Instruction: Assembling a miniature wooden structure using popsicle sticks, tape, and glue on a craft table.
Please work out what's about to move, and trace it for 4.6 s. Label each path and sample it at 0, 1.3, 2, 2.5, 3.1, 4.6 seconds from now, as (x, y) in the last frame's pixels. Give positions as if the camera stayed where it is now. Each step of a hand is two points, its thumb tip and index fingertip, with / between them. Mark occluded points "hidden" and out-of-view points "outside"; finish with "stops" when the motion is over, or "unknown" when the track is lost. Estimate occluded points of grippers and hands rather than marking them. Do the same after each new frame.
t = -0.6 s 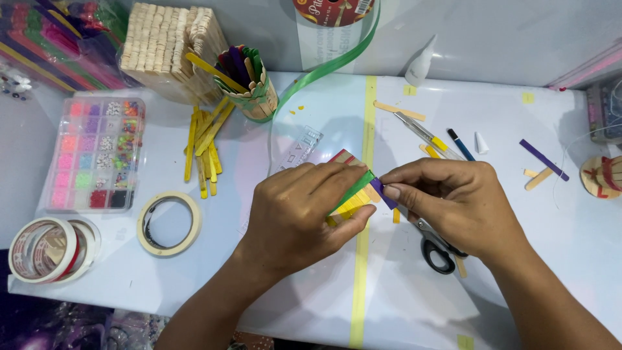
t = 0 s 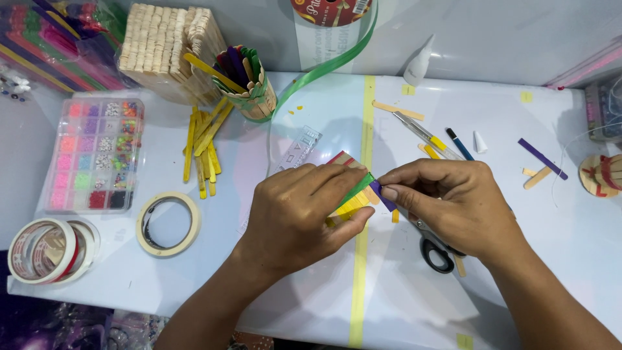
popsicle-stick box with compartments: (337, 192) (303, 189) (305, 198) (304, 193) (289, 187) (289, 187)
short purple stick piece: (383, 194) (377, 172) (359, 187) (380, 181) (396, 182) (388, 200)
left hand: (366, 200)/(358, 175) (287, 146)/(283, 130) (328, 154)/(328, 157) (304, 173)/(303, 161) (400, 191)/(400, 183) (384, 203)/(387, 201)
right hand: (383, 191)/(376, 188) (387, 181)/(388, 157) (368, 194)/(358, 173) (386, 192)/(378, 157) (400, 195)/(404, 169) (426, 147)/(431, 132)

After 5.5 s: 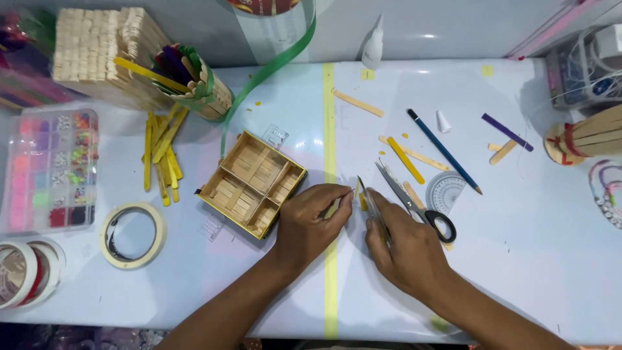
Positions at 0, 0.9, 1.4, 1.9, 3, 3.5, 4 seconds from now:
right hand: (372, 225)/(372, 189) (363, 235)/(362, 196) (363, 236)/(362, 196) (363, 235)/(361, 196) (364, 234)/(362, 196) (360, 231)/(360, 195) (358, 233)/(362, 196)

